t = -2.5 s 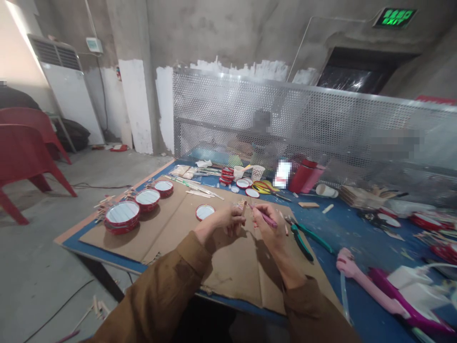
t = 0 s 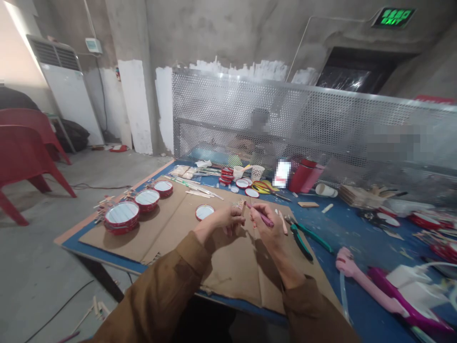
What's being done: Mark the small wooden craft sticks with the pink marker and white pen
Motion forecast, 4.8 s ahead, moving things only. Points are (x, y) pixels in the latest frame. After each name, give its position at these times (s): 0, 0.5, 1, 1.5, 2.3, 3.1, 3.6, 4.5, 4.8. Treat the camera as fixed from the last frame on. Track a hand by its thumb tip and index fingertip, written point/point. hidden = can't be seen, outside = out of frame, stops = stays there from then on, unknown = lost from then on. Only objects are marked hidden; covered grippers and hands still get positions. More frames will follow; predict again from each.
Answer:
small wooden craft stick: (243, 210) (244, 209) (244, 210) (244, 209) (243, 210) (243, 209) (243, 210) (243, 212) (241, 219)

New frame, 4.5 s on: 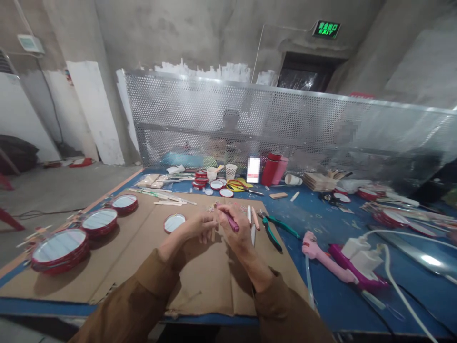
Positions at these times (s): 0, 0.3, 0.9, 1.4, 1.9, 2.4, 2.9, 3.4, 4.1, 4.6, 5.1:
small wooden craft stick: (214, 215) (213, 223) (213, 226) (213, 221) (216, 215) stops
right hand: (221, 213)/(215, 211) (218, 215)/(212, 213) (220, 217)/(215, 212) (227, 209)/(227, 208) (227, 203)/(223, 212) (218, 210)/(221, 224) (226, 202)/(226, 219) (224, 206)/(219, 220) stops

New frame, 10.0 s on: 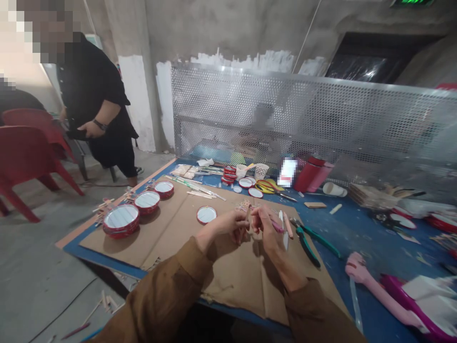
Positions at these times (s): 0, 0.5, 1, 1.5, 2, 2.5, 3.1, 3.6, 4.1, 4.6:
pink marker: (274, 223) (273, 223) (277, 222) (269, 221) (269, 222) (271, 221) (271, 220) (267, 220) stops
right hand: (258, 206)/(252, 218) (257, 206)/(251, 218) (259, 203)/(259, 209) (254, 207)/(254, 211) (252, 208)/(253, 214) (255, 206)/(257, 212) (255, 206)/(258, 210) (254, 208)/(254, 212) stops

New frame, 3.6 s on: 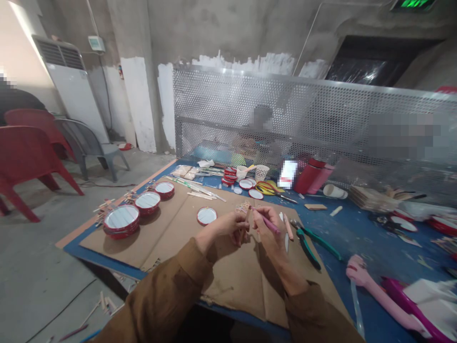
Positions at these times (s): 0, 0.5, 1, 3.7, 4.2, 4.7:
pink marker: (268, 222) (267, 222) (266, 222) hidden (230, 230) (277, 220)
small wooden craft stick: (248, 214) (248, 214) (249, 215) hidden hidden (252, 223)

